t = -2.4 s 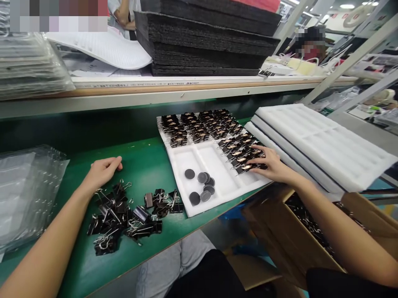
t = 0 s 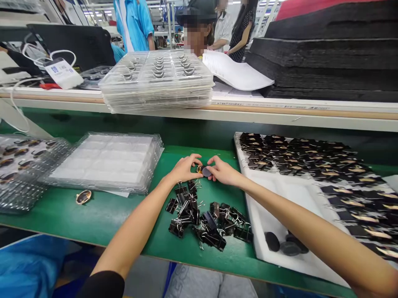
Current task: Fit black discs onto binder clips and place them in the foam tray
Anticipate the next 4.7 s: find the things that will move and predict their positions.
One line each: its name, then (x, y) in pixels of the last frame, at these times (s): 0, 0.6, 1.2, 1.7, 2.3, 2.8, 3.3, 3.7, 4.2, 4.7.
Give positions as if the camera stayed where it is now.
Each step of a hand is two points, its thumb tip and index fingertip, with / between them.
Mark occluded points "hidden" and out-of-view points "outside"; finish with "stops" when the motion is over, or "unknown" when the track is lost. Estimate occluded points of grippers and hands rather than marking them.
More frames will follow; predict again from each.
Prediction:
black disc: (206, 171) (203, 170) (205, 170) (205, 169) (200, 164) (200, 164) (200, 164) (200, 165) (204, 165) (206, 165)
black binder clip: hidden hidden (212, 201) (215, 171) (210, 174) (210, 174) (209, 169) stops
left hand: (202, 176)/(202, 159) (203, 171)/(203, 162) (206, 177)/(205, 167) (206, 175)/(204, 167) (201, 170)/(201, 162) (202, 169)/(201, 162) (202, 169)/(202, 161) (203, 172)/(202, 160) (203, 171)/(206, 161) (205, 171)/(209, 159)
right hand: (208, 167)/(208, 165) (212, 201)/(210, 197) (217, 190)/(216, 194) (223, 171)/(219, 171) (217, 148)/(216, 147) (212, 155)/(219, 163) (208, 165)/(218, 171) (213, 166)/(220, 174) (213, 169)/(222, 175) (214, 170)/(222, 175)

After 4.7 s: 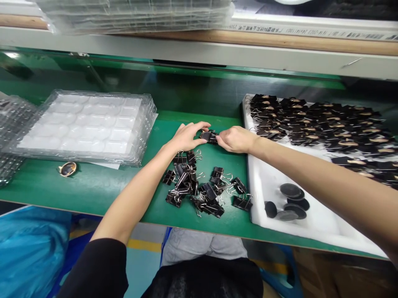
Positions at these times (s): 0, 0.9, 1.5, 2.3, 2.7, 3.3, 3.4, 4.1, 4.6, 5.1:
gold watch case: (206, 137) (199, 135) (196, 136) (196, 137) (196, 137) (197, 136) (198, 136) (207, 139) (210, 139) (208, 131)
black disc: (205, 135) (200, 134) (196, 134) (196, 135) (197, 136) (198, 134) (198, 135) (207, 138) (210, 138) (209, 129)
black binder clip: (212, 137) (207, 129) (194, 129) (192, 131) (192, 133) (191, 131) (190, 132) (198, 135) (203, 136) (203, 131)
black binder clip: (217, 173) (215, 165) (214, 136) (215, 143) (222, 143) (214, 136) (215, 137) (215, 138) (215, 138) (215, 133)
black binder clip: hidden (223, 176) (220, 143) (219, 169) stops
left hand: (205, 141)/(210, 126) (202, 140)/(203, 130) (199, 141)/(201, 126) (199, 143)/(200, 127) (199, 143)/(199, 127) (197, 140)/(193, 127) (196, 142)/(194, 127) (201, 143)/(200, 133) (206, 146)/(204, 134) (204, 129)/(200, 127)
right hand: (215, 139)/(223, 144) (221, 162)/(233, 167) (220, 130)/(229, 138) (223, 152)/(226, 140) (221, 152)/(222, 143) (210, 131)/(211, 131) (213, 114)/(212, 118) (223, 120)/(220, 109) (223, 120)/(220, 111) (224, 98)/(214, 104)

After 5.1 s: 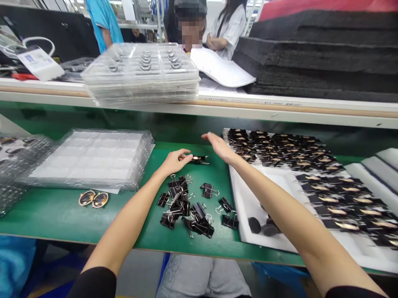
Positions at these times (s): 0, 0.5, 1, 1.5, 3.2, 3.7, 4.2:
gold watch case: (197, 158) (208, 156) (209, 168) (226, 172) hidden hidden hidden
black disc: (197, 156) (208, 158) (209, 171) (226, 174) hidden hidden hidden
black binder clip: (192, 159) (202, 157) (203, 169) (218, 173) hidden hidden hidden
black binder clip: (203, 160) (216, 159) (217, 171) (235, 176) hidden hidden hidden
gold watch case: (100, 199) (100, 199) (100, 199) (100, 199) (99, 202) (106, 201) (116, 202)
left hand: (193, 157)/(191, 155) (184, 148)/(189, 153) (205, 173)/(198, 173) (200, 164)/(200, 159) (105, 205)/(93, 200) (110, 203)/(108, 193) (119, 205)/(114, 193)
right hand: (206, 134)/(200, 138) (214, 163)/(212, 158) (214, 176)/(210, 170) (235, 178)/(229, 171) unknown

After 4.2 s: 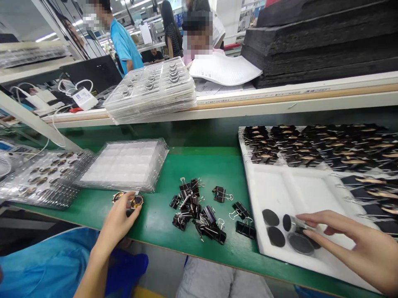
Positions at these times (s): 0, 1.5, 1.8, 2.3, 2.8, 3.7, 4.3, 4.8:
gold watch case: (136, 201) (202, 164) (202, 164) (203, 164) (202, 166) (210, 170) (210, 170) (203, 163)
black disc: (297, 222) (203, 163) (203, 163) (204, 163) (203, 165) (211, 170) (212, 170) (205, 161)
black binder clip: (220, 194) (220, 196) (224, 193) (220, 170) (222, 170) (223, 170) (223, 169) (207, 159)
left hand: (139, 204)/(136, 193) (205, 168)/(205, 156) (204, 169)/(204, 156) (204, 168)/(201, 164) (204, 170)/(200, 165) (214, 177)/(209, 169) (214, 178)/(210, 169) (209, 165)/(206, 157)
right hand: (303, 227)/(296, 220) (221, 187)/(229, 192) (221, 182)/(232, 184) (217, 149)/(220, 151) (222, 149)/(221, 146) (227, 151)/(225, 148) (226, 151)/(224, 149) (233, 204)/(244, 204)

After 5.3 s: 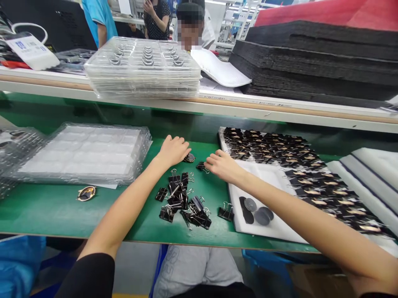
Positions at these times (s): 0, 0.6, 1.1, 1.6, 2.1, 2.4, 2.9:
gold watch case: (190, 158) (193, 160) (196, 160) (198, 162) (197, 160) (202, 157) (275, 155)
black disc: (190, 157) (193, 159) (196, 159) (198, 161) (197, 158) (202, 156) (276, 158)
black binder clip: (186, 156) (186, 157) (189, 156) (192, 157) (191, 156) (195, 158) (265, 155)
black binder clip: (202, 166) (203, 165) (203, 164) (204, 165) (205, 162) (209, 160) (286, 160)
left hand: (190, 152)/(185, 149) (185, 161)/(185, 155) (188, 161)/(189, 154) (191, 162)/(194, 155) (193, 159)/(194, 154) (201, 152)/(193, 161) (197, 145)/(194, 152)
right hand: (210, 165)/(209, 167) (203, 144)/(206, 144) (206, 144)/(207, 143) (206, 144)/(206, 145) (212, 135)/(204, 140) (208, 141)/(201, 150) (274, 163)/(270, 158)

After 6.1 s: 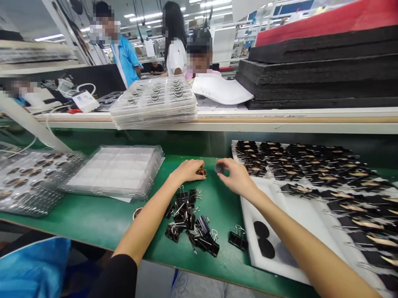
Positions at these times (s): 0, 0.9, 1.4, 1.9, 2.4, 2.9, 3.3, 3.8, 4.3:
gold watch case: (201, 172) (207, 178) (208, 179) (208, 180) (208, 179) (206, 178) (205, 178) (211, 179) (212, 179)
black disc: (220, 168) (207, 176) (207, 178) (208, 178) (207, 178) (205, 177) (204, 177) (211, 178) (212, 178)
black binder clip: (203, 225) (203, 225) (206, 223) (220, 195) (221, 185) (220, 180) stops
left hand: (204, 177)/(203, 169) (205, 183)/(211, 175) (209, 183)/(209, 181) (206, 184)/(207, 179) (206, 183)/(206, 178) (205, 183)/(205, 176) (204, 182)/(203, 179) (212, 185)/(211, 179) (215, 184)/(212, 180)
right hand: (219, 173)/(214, 164) (215, 181)/(206, 181) (208, 218)/(215, 222) (227, 186)/(230, 192) (222, 181)/(222, 181) (215, 156)/(216, 152) (216, 159)/(219, 153) (217, 158)/(220, 154) (217, 158)/(220, 157)

